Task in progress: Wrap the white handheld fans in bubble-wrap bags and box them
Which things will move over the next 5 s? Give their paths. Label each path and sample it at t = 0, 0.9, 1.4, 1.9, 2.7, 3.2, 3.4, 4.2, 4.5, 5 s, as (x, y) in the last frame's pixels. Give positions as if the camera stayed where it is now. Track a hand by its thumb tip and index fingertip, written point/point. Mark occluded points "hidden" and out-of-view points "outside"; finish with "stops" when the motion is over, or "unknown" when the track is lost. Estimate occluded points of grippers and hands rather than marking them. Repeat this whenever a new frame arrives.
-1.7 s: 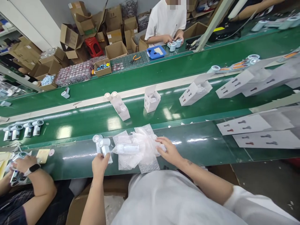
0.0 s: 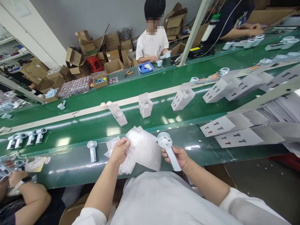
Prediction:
white handheld fan: (169, 151) (156, 165) (155, 164) (157, 164) (172, 147) (178, 140) (176, 140) stops
white handheld fan: (92, 150) (92, 150) (92, 150) (92, 150) (92, 150) (93, 149) (92, 147) (182, 157) (159, 151) (170, 147)
bubble-wrap bag: (141, 149) (139, 144) (142, 142) (144, 148) (167, 141) (177, 138) stops
bubble-wrap bag: hidden hidden hidden hidden hidden hidden (151, 138) (151, 132) (156, 132) (146, 143)
left hand: (130, 141)/(130, 143) (146, 154)/(146, 156) (138, 152)/(141, 153) (145, 157)/(145, 156) (164, 181)/(162, 174) (94, 148)/(90, 151) (96, 149)/(95, 153) (142, 127)/(140, 126) (145, 128)/(140, 124) (137, 142)/(140, 143)
right hand: (171, 150)/(164, 147) (162, 164)/(151, 155) (152, 160)/(152, 155) (152, 156)/(156, 158) (163, 147)/(161, 156) (172, 143)/(179, 135) (171, 142)/(180, 135) (183, 149)/(180, 152) (163, 146)/(155, 145) (166, 141)/(156, 142)

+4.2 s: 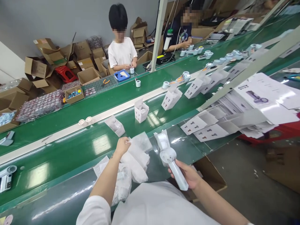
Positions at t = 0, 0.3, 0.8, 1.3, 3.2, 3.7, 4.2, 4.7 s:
white handheld fan: (173, 167) (152, 171) (162, 163) (151, 179) (162, 173) (158, 152) stops
bubble-wrap bag: (140, 143) (144, 145) (137, 161) (137, 165) (156, 166) (158, 152) stops
bubble-wrap bag: hidden hidden hidden hidden hidden (134, 165) (129, 171) (115, 177)
left hand: (129, 143)/(127, 142) (132, 146)/(127, 141) (127, 167)/(131, 166) (127, 169)/(128, 171) (166, 195)/(166, 198) (128, 178)/(131, 178) (124, 177)/(125, 173) (113, 188)/(115, 183)
right hand: (174, 160)/(170, 162) (155, 166)/(147, 164) (157, 160)/(147, 162) (145, 174)/(144, 172) unknown

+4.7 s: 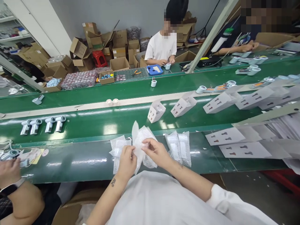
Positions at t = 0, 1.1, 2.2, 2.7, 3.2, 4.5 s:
white handheld fan: hidden hidden (103, 153) (104, 167) (127, 179) (169, 174)
bubble-wrap bag: (138, 147) (119, 161) hidden (91, 169) (106, 171) (143, 158)
left hand: (134, 155)/(136, 151) (114, 169)/(118, 165) unknown
right hand: (141, 150)/(140, 145) (130, 172)/(126, 154) (99, 159)/(103, 147) (98, 166)/(104, 152) (124, 179)/(119, 172) (167, 169)/(162, 161)

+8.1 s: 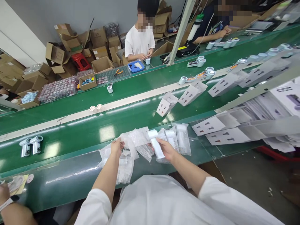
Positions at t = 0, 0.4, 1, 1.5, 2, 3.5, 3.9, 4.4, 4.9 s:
white handheld fan: (156, 144) (149, 148) (143, 164) (137, 177) (136, 183) (155, 192) (156, 191) (164, 162) (131, 135)
bubble-wrap bag: (132, 139) (130, 141) (128, 139) (128, 149) (125, 149) (142, 161) (153, 180) (156, 156) (130, 135)
white fan box: (209, 126) (209, 126) (209, 126) (209, 126) (209, 126) (209, 126) (209, 126) (209, 126) (163, 110)
left hand: (121, 137)/(120, 140) (135, 158)/(136, 152) (131, 145)/(134, 145) (131, 157)/(129, 157) (122, 160)/(123, 160) (141, 172)/(144, 174) (146, 173)/(146, 167) (147, 153)/(145, 158) (120, 137)/(117, 134)
right hand: (155, 139)/(153, 140) (149, 144)/(148, 145) (144, 154)/(138, 156) (142, 161)/(137, 162) (139, 167)/(136, 161) (155, 170)/(161, 176) (164, 177)/(166, 177) (243, 113)/(235, 104) (168, 99)/(164, 99)

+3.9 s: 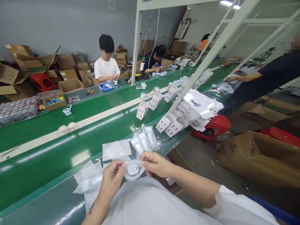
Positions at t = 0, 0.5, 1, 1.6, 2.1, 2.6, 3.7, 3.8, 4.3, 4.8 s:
white handheld fan: (151, 138) (151, 138) (151, 138) (151, 138) (151, 138) (151, 138) (152, 121) (152, 117) (163, 118) (160, 121)
white handheld fan: (133, 169) (131, 154) (106, 144) (115, 122) (119, 123) (122, 115) (140, 108) stops
bubble-wrap bag: (151, 138) (151, 138) (151, 138) (151, 138) (151, 138) (151, 138) (151, 121) (150, 118) (163, 118) (160, 121)
bubble-wrap bag: (133, 170) (130, 153) (107, 144) (115, 122) (119, 123) (122, 115) (140, 108) stops
white fan box: (164, 124) (164, 124) (134, 119) (118, 129) (117, 126) (122, 119) (140, 111) stops
white fan box: hidden hidden (171, 117) (171, 117) (171, 117) (171, 117) (159, 123) (159, 126) (164, 120) (160, 123)
left hand: (127, 168)/(126, 165) (125, 151)/(125, 158) (100, 144)/(96, 144) (113, 123)/(111, 123) (123, 127)/(123, 126) (126, 118)/(126, 119) (147, 116)/(144, 115) (149, 113)/(146, 114) (164, 123)/(165, 121) (163, 129)/(162, 129)
right hand: (140, 165)/(142, 165) (175, 112)/(170, 108) (134, 109)/(132, 109) (121, 119)/(117, 117) (126, 130)/(121, 117) (167, 107)/(163, 101) (159, 118)/(159, 117) (160, 120)/(159, 118) (164, 121)/(163, 120) (191, 122)/(191, 120)

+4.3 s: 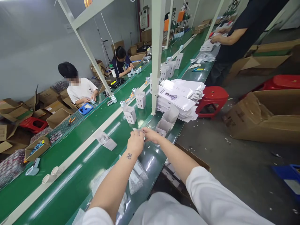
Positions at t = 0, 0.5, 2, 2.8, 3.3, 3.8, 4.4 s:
white handheld fan: (140, 170) (140, 170) (132, 161) (134, 151) (134, 151) (60, 188) (64, 184)
white handheld fan: (138, 133) (139, 135) (82, 159) stops
bubble-wrap bag: (140, 170) (140, 170) (133, 162) (134, 151) (134, 151) (60, 188) (64, 184)
bubble-wrap bag: (138, 133) (139, 135) (82, 159) stops
white fan box: (140, 135) (139, 138) (85, 160) stops
white fan box: (163, 128) (163, 128) (142, 145) (134, 151) (135, 151) (62, 189) (67, 183)
white fan box: (171, 116) (171, 116) (171, 116) (171, 116) (152, 137) (138, 152) (138, 164)
left hand: (139, 140)/(140, 136) (143, 144)/(143, 144) (129, 163)/(130, 155) (138, 159)/(137, 154) (137, 161)/(139, 158) (61, 197)/(64, 195) (109, 175)/(107, 170)
right hand: (141, 135)/(140, 134) (168, 126)/(169, 123) (147, 151)/(141, 140) (147, 148)/(144, 139) unknown

